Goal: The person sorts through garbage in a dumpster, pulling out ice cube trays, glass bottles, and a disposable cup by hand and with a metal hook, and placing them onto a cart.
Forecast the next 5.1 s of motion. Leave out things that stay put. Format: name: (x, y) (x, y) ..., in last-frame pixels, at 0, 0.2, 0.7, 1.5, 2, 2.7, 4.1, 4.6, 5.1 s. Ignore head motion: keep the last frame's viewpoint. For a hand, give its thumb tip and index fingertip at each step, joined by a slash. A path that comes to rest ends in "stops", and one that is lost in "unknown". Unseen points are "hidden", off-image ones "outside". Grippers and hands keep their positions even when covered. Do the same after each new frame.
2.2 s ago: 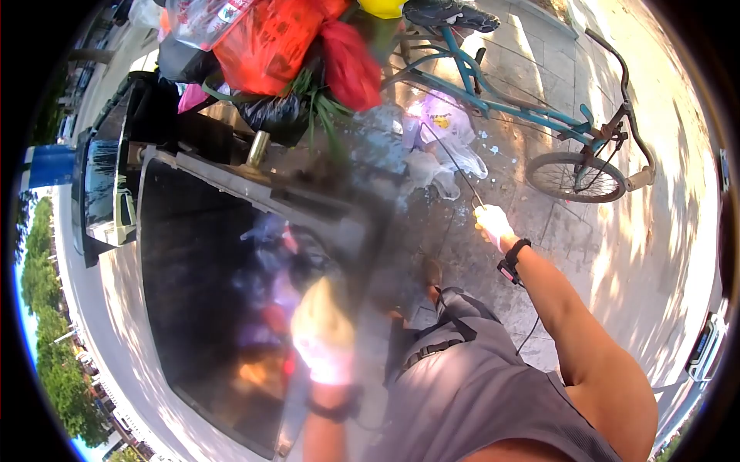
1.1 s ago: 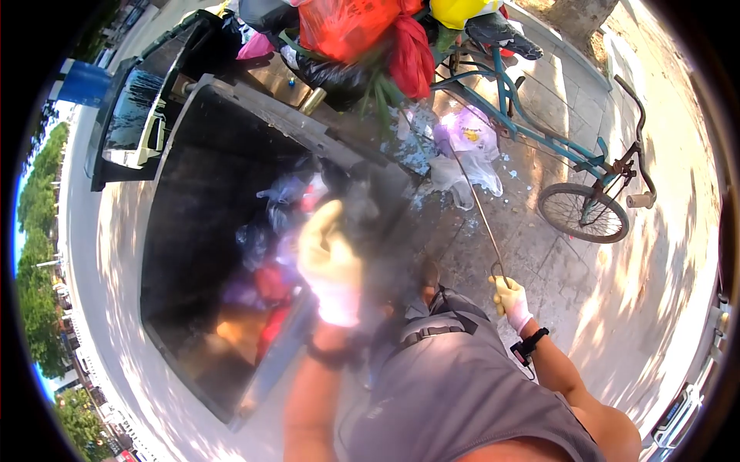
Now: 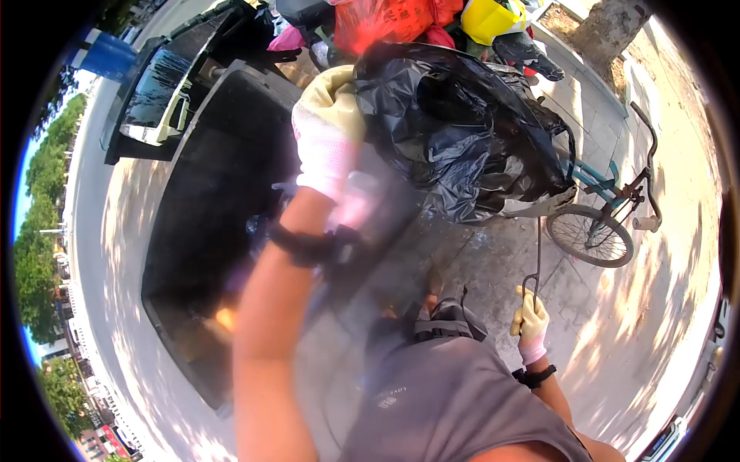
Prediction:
long metal hook: (539, 229) (566, 196) (505, 229) (484, 202) (472, 160) (488, 152) (239, 223) (236, 285) (233, 277)
black plastic bag: (462, 133) (488, 149) (485, 160) (461, 160) (466, 132) (485, 130) hidden hidden hidden
brown paper bag: (227, 318) (227, 318) (227, 318) (227, 318) (227, 318) (227, 318) (227, 318) (241, 320) (242, 311)
left hand: (347, 84)/(358, 72) (388, 98)/(393, 89) (428, 110)/(430, 107) (437, 152)/(433, 145) (418, 178)/(425, 160) (418, 180)/(423, 160) (195, 293)/(198, 291) (239, 334)/(238, 346) (233, 326)/(237, 328)
right hand: (529, 295)/(519, 291) (542, 299)/(535, 292) (528, 349)/(524, 341) (499, 266)/(494, 268) (464, 182)/(465, 187) (478, 174)/(476, 179) (291, 274)/(301, 272) (237, 297)/(250, 296) (233, 302)/(245, 302)

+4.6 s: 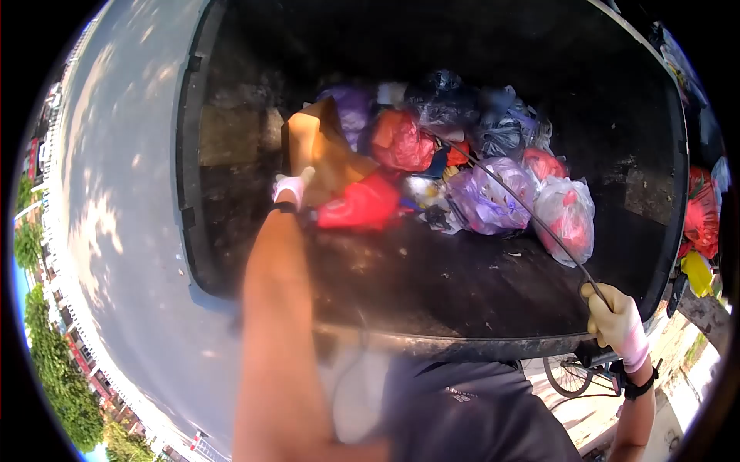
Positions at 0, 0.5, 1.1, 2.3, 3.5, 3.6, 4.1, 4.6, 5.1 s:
long metal hook: (527, 208) (517, 180) (586, 182) (552, 171) (611, 166) (625, 172) (670, 234) hidden (710, 323)
brown paper bag: (324, 152) (334, 141) (472, 123) (491, 114) stops
red disposable cup: hidden hidden (378, 206) (382, 201) (391, 184) (393, 177) (389, 153) (616, 224) (661, 286)
left hand: (310, 170)/(281, 177) (310, 152)/(307, 155) (502, 161)/(496, 160) (379, 205)/(373, 202) (379, 194)/(371, 196) (379, 184)/(375, 188) (349, 151)/(352, 145) (529, 188)/(521, 163) (617, 257)/(598, 224)
right hand: (597, 297)/(586, 294) (589, 295)/(579, 296) (607, 319)/(594, 316) (590, 308)/(582, 304) (616, 320)/(608, 316) (615, 333)/(612, 321) (634, 349)/(626, 340) (695, 347)/(694, 336) (675, 354)/(672, 340)

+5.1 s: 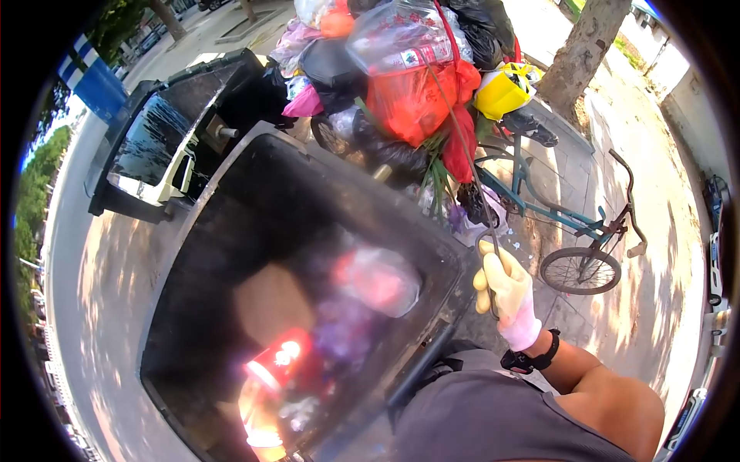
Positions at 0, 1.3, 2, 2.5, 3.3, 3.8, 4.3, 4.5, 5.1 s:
long metal hook: (468, 156) (433, 201) (388, 208) stops
red disposable cup: (279, 359) (273, 373) (271, 372) (234, 415) (283, 449) (283, 451) (276, 444) (275, 443) (249, 449)
red straw: hidden hidden hidden (298, 348) (341, 236) (334, 253) (335, 263) (334, 289) (312, 330)
left hand: (260, 380)/(259, 367) (254, 388)/(254, 371) (264, 373)/(272, 360) (259, 394)/(262, 368) (274, 436)/(277, 425) (273, 425)/(289, 419) (269, 391)/(292, 401) (266, 397)/(292, 404) (257, 388)/(274, 396)
right hand: (492, 254)/(480, 247) (439, 242)/(469, 249) (403, 232)/(411, 198) (317, 386)/(285, 345) (330, 407)/(330, 389) (312, 426)/(325, 399) (329, 414)/(298, 381) (337, 398)/(296, 384) (332, 398)/(289, 391)

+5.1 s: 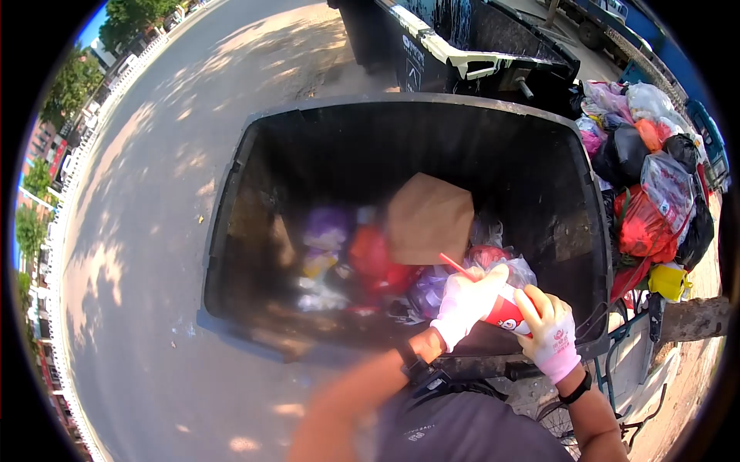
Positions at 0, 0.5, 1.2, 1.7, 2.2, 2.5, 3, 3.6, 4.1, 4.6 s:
red disposable cup: (508, 311) (500, 320) (545, 296) (537, 318) (533, 332) (537, 331) (530, 317) (528, 315) (536, 318) (541, 318)
red straw: (458, 267) (478, 264) (446, 255) (425, 249) stops
red tote bag: (391, 277) (391, 277) (391, 277) (391, 277) (391, 277) (391, 277) (391, 277) (389, 271) (389, 267) (386, 262)
left hand: (502, 267)/(498, 287) (499, 262)/(481, 271) (492, 274)/(490, 258) (511, 293)/(510, 288) (511, 309)/(529, 302) (521, 304)/(535, 298) (370, 253)/(367, 257) (383, 287)/(375, 278) (383, 256)/(381, 255) (355, 223)/(361, 221)
right hand: (519, 332)/(518, 296) (506, 351)/(520, 308) (544, 322)/(568, 279) (535, 338)/(555, 298) (526, 352)/(540, 313) (523, 354)/(540, 319) (520, 337)/(545, 308) (518, 333)/(542, 310) (523, 335)/(548, 313) (527, 338)/(556, 314)

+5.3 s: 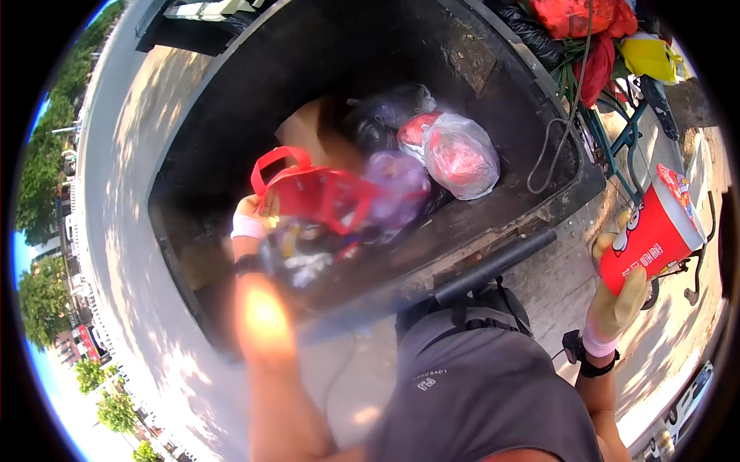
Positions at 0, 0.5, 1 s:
red disposable cup: (650, 234) (628, 257) (586, 270)
red tote bag: (318, 195) (353, 164) (523, 127)
left hand: (258, 197)/(264, 190) (278, 149)/(290, 155) (555, 215)/(549, 170)
right hand: (641, 268)/(633, 225) (623, 268)/(617, 262) (585, 274)/(581, 271)

